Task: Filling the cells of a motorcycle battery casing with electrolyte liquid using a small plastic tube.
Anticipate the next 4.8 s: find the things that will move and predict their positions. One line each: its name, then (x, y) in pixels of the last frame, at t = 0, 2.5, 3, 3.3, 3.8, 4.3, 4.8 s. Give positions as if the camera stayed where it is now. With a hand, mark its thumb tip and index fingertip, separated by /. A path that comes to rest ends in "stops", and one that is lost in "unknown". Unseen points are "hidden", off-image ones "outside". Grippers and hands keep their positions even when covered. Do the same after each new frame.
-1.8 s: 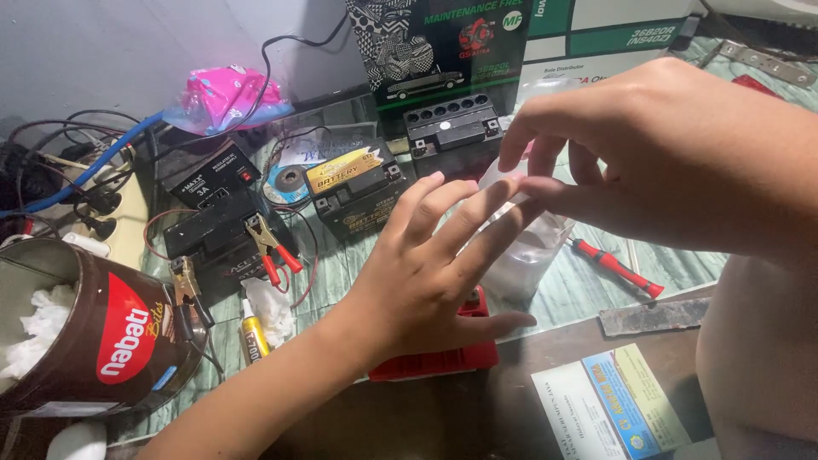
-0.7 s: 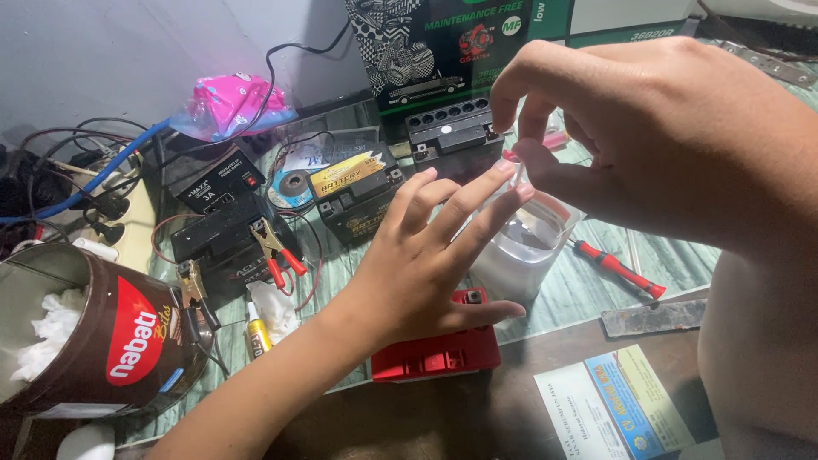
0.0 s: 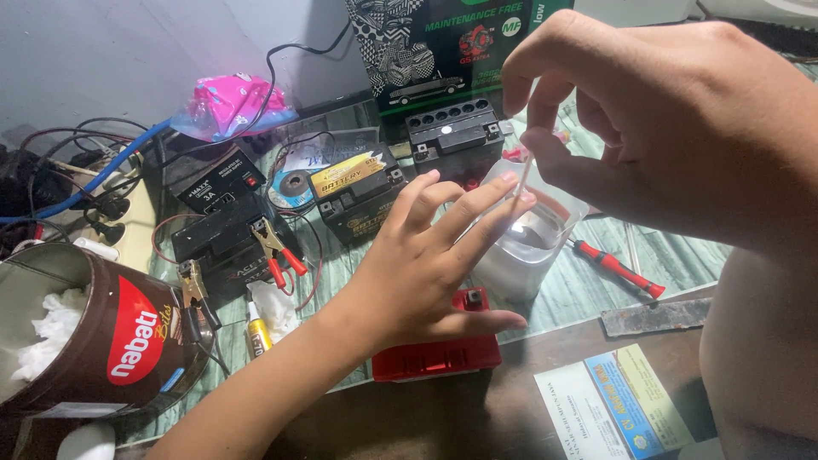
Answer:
thin plastic syringe with white plunger: (520, 189) hidden (517, 254) (530, 270) (578, 261) (638, 293) (605, 290)
left hand: (527, 330)/(524, 200) (510, 256)/(501, 240) (506, 246)/(503, 242) (507, 234)/(496, 237) (474, 246)/(452, 213) (360, 336)/(386, 292) (391, 385)/(401, 296)

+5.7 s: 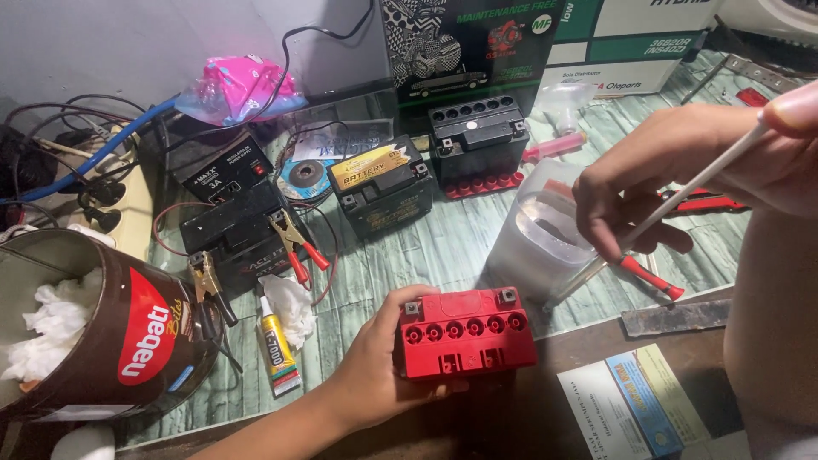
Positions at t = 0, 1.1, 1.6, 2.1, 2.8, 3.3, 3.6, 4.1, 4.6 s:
thin plastic syringe with white plunger: (633, 236) hidden (613, 259) (602, 263) (595, 269) (574, 276) (568, 280) (565, 281) (576, 278)

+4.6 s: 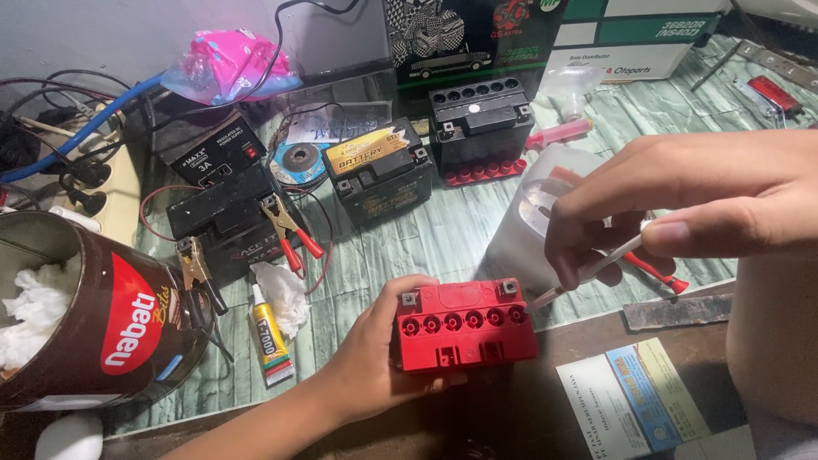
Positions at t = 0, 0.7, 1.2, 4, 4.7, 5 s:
thin plastic syringe with white plunger: (585, 273) (576, 281) (571, 285) (666, 160) (645, 197) (647, 207)
right hand: (643, 249)/(583, 297) (618, 262)/(581, 304) (604, 274)/(570, 310) (734, 97)/(681, 116) (702, 191)/(662, 173) (681, 181)/(646, 170)

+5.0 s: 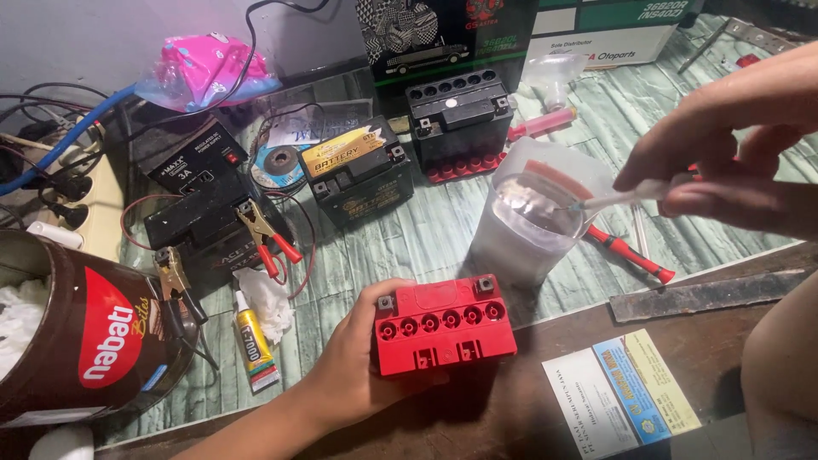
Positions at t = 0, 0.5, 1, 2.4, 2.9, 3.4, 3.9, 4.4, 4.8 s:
thin plastic syringe with white plunger: (620, 198) (562, 183) (574, 147) (585, 170) (593, 175) (590, 175) (589, 182) (595, 235) (653, 276)
left hand: (439, 388)/(410, 287) (416, 373)/(401, 264) (590, 305)/(577, 170) (577, 329)/(586, 173) (589, 336)/(591, 184) (588, 327)/(574, 192) (555, 219)/(550, 180) (560, 233)/(559, 209) (560, 280)/(550, 206)
right hand: (653, 170)/(617, 160) (581, 150)/(595, 143) (611, 131)/(611, 146) (617, 126)/(625, 152) (654, 109)/(644, 135) (650, 103)/(640, 130) (651, 134)/(643, 99) (723, 327)/(566, 226) (812, 389)/(596, 252)

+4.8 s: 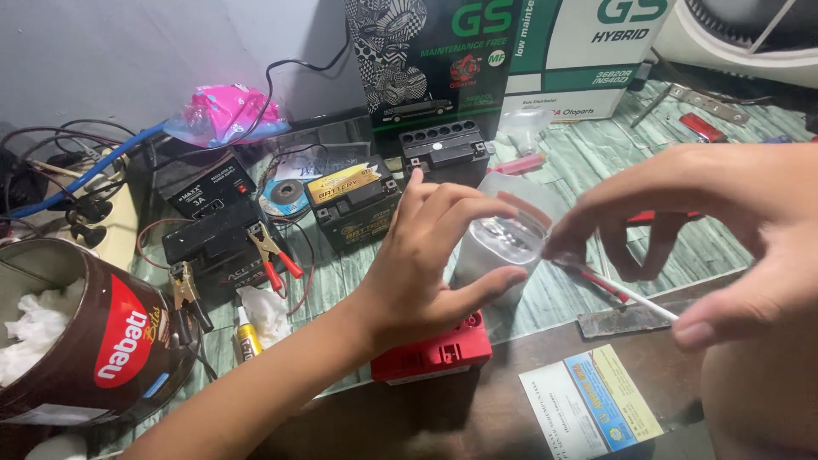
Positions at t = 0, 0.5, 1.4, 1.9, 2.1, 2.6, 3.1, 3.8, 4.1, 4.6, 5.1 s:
thin plastic syringe with white plunger: (582, 268) (586, 312) (579, 297) (571, 298) (581, 300) (574, 303) (574, 307) (570, 256) (482, 267) (481, 299) (495, 304)
left hand: (517, 277)/(508, 219) (378, 365)/(394, 294) (422, 389)/(404, 301) stops
right hand: (679, 335)/(546, 256) (657, 429)/(580, 304) (639, 413)/(569, 281) (640, 419)/(567, 288) (655, 419)/(580, 282) (647, 422)/(573, 289) (653, 421)/(574, 287) (660, 190)/(561, 258) (477, 168)/(517, 306) (480, 206)/(515, 328) (524, 225)/(519, 327)

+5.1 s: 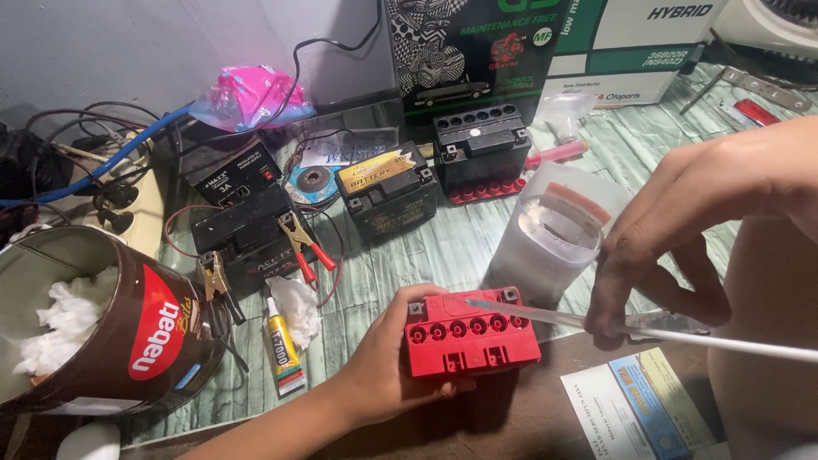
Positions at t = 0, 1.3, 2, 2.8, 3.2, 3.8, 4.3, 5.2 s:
thin plastic syringe with white plunger: (620, 330) (621, 300) (545, 282) (570, 274) (572, 266) (523, 276) (515, 276) (511, 275)

